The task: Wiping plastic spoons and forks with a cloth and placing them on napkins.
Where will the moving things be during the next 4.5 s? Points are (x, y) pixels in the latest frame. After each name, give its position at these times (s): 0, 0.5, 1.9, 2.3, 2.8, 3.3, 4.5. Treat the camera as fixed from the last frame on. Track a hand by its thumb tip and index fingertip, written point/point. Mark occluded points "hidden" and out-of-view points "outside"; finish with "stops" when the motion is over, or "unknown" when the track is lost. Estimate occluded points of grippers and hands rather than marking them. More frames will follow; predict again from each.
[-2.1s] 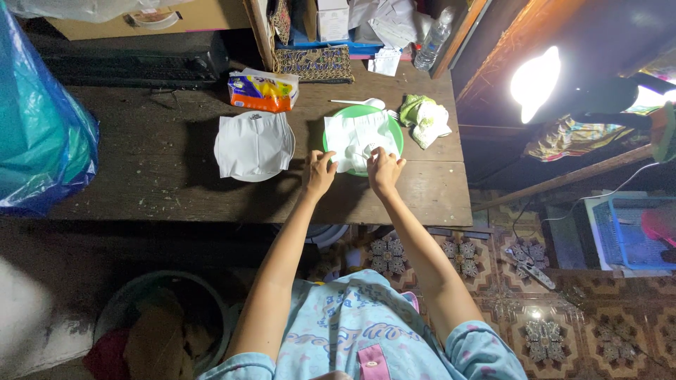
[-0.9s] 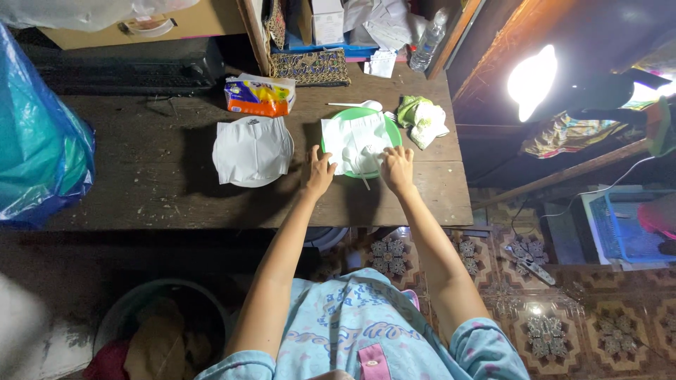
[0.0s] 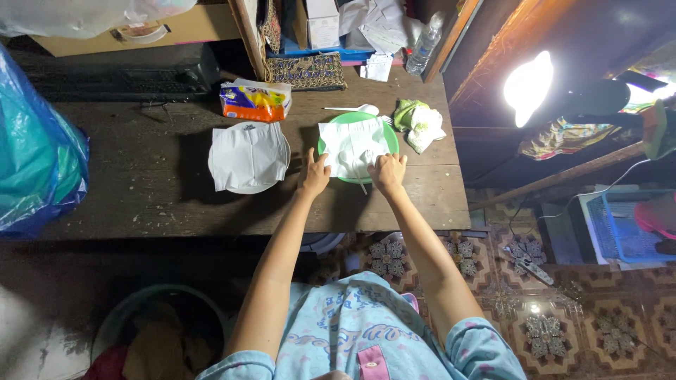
white plastic spoon: (353, 170) (357, 169) (330, 206) stops
white plastic fork: (382, 119) (382, 119) (382, 119) (382, 119) (382, 119) (382, 119) (348, 93)
green and white cloth: (418, 125) (418, 125) (418, 125) (418, 125) (418, 125) (413, 142) (409, 133)
left hand: (330, 167)/(328, 155) (331, 168)/(329, 156) (327, 162)/(326, 149) (324, 157)/(324, 145) (321, 144)/(320, 132) (322, 129)/(322, 117) (326, 121)/(329, 122)
right hand: (369, 165)/(378, 166) (355, 169)/(366, 172) (388, 162)/(389, 153) (389, 160)/(390, 148) (395, 142)/(397, 131) (379, 148)/(381, 140) (381, 137)/(395, 125)

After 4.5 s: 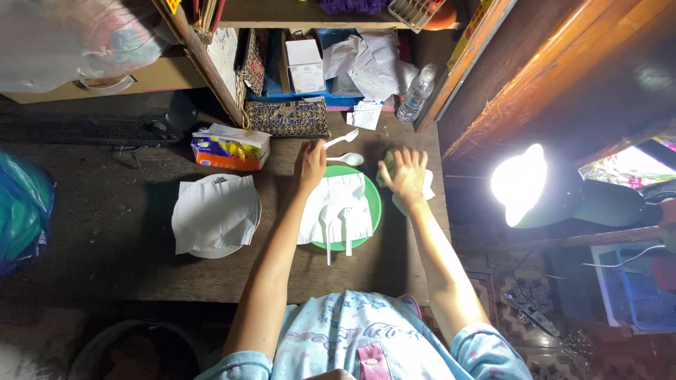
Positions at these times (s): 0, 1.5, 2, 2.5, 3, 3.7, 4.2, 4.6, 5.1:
white plastic fork: (341, 139) (340, 149) (338, 152) (338, 157) (336, 152) stops
green and white cloth: (401, 176) (385, 153) (363, 157) (383, 154) (364, 155) (363, 155) (386, 160) (366, 155) (388, 161)
right hand: (378, 164)/(392, 153) (376, 161)/(379, 145) (358, 170)/(357, 155) (375, 164)/(379, 151) (360, 166)/(362, 153) (358, 167)/(360, 152) (380, 168)/(383, 154) (361, 166)/(363, 152) (380, 168)/(385, 155)

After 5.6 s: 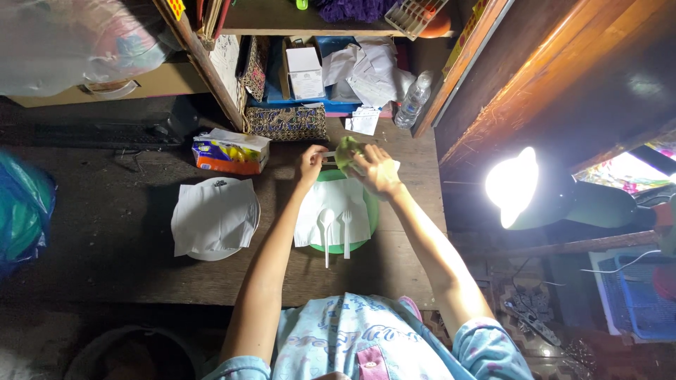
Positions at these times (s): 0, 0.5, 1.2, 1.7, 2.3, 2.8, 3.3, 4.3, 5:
green and white cloth: (356, 157) (383, 161) (367, 158) (382, 156) (382, 160) (366, 158) (379, 158) (376, 157) (361, 159)
right hand: (350, 171)/(352, 157) (377, 171)/(379, 157) (362, 173)/(363, 157) (376, 167)/(380, 153) (374, 172)/(376, 158) (360, 171)/(362, 156) (372, 171)/(375, 157) (371, 169)/(372, 155) (357, 173)/(358, 159)

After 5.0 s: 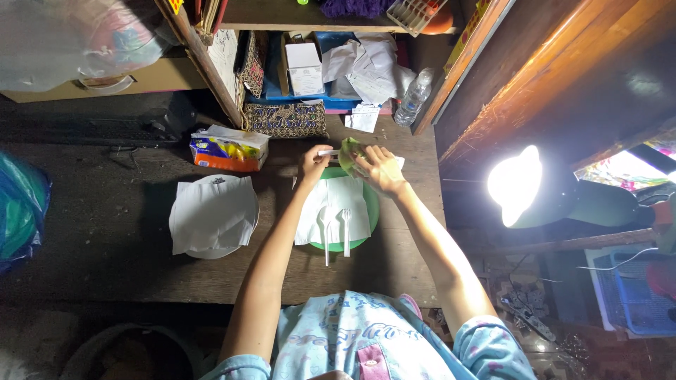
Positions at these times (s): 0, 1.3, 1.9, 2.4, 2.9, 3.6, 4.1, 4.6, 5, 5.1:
green and white cloth: (359, 158) (377, 155) (363, 157) (375, 156) (361, 157) (382, 159) (360, 160) (378, 161) (357, 161) (358, 161)
left hand: (331, 154)/(333, 146) (320, 145)/(324, 144) (324, 146)/(328, 144) (319, 148)/(323, 147) (323, 148)/(328, 147) (317, 148)/(317, 148) (324, 150)/(327, 150) (314, 150)/(317, 151) (328, 150)/(331, 150) (327, 150)/(331, 150)
right hand: (356, 173)/(357, 158) (372, 168)/(371, 153) (359, 171)/(360, 156) (370, 171)/(370, 154) (355, 171)/(356, 157) (376, 172)/(377, 157) (354, 173)/(358, 162) (372, 172)/(374, 159) (354, 173)/(356, 161) (354, 173)/(356, 161)

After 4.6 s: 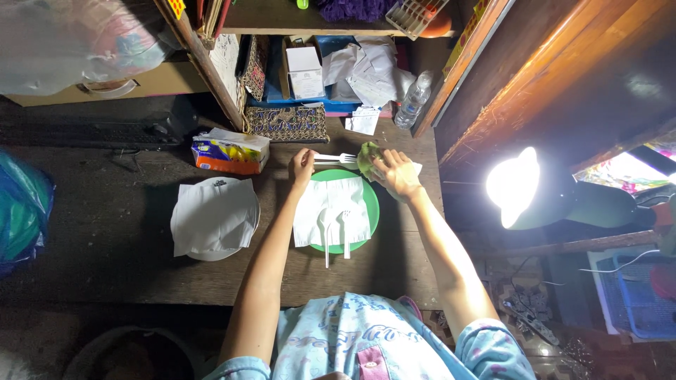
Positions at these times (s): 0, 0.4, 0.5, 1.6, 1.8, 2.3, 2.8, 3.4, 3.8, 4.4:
green and white cloth: (377, 163) (356, 163) (357, 163) (365, 162) (378, 162) (361, 161) (375, 162) (356, 162) (373, 163) (361, 161)
left hand: (314, 152)/(317, 153) (328, 152)/(331, 152) (327, 152)/(331, 152) (325, 151)/(327, 152) (321, 149)/(324, 150) (323, 151)/(327, 151) (316, 154)/(318, 155) (326, 154)/(328, 152) (319, 150)/(320, 151) (321, 152)/(324, 151)
right hand: (371, 174)/(374, 161) (353, 175)/(356, 163) (353, 175)/(355, 163) (360, 177)/(360, 162) (372, 175)/(374, 160) (358, 176)/(358, 160) (368, 174)/(371, 160) (351, 176)/(354, 163) (369, 177)/(370, 163) (358, 175)/(360, 162)

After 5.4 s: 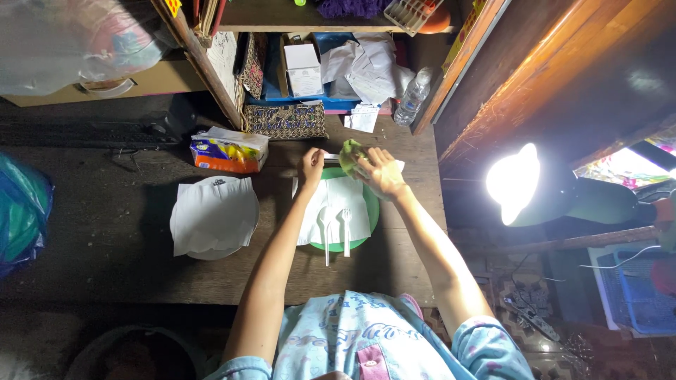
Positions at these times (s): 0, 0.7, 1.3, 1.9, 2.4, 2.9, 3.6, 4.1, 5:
white plastic fork: (333, 156) (336, 156) (333, 154) (338, 153) (334, 140) (348, 143) (355, 144) (357, 144) (349, 151)
green and white cloth: (359, 159) (375, 160) (360, 160) (387, 166) (392, 181) (391, 181) (397, 180) stops
left hand: (325, 150)/(327, 149) (318, 149)/(320, 149) (323, 149)/(326, 148) (319, 149)/(322, 150) (318, 152)/(321, 154) (331, 152)/(329, 149) (338, 151)/(336, 148) (343, 152)/(340, 149) (334, 150)/(333, 146)
right hand: (355, 174)/(359, 161) (370, 173)/(371, 159) (354, 172)/(357, 160) (380, 175)/(380, 159) (381, 186)/(386, 169) (375, 158)/(386, 162) (361, 142)/(360, 145) (355, 142)/(356, 145) (353, 151)/(349, 148)

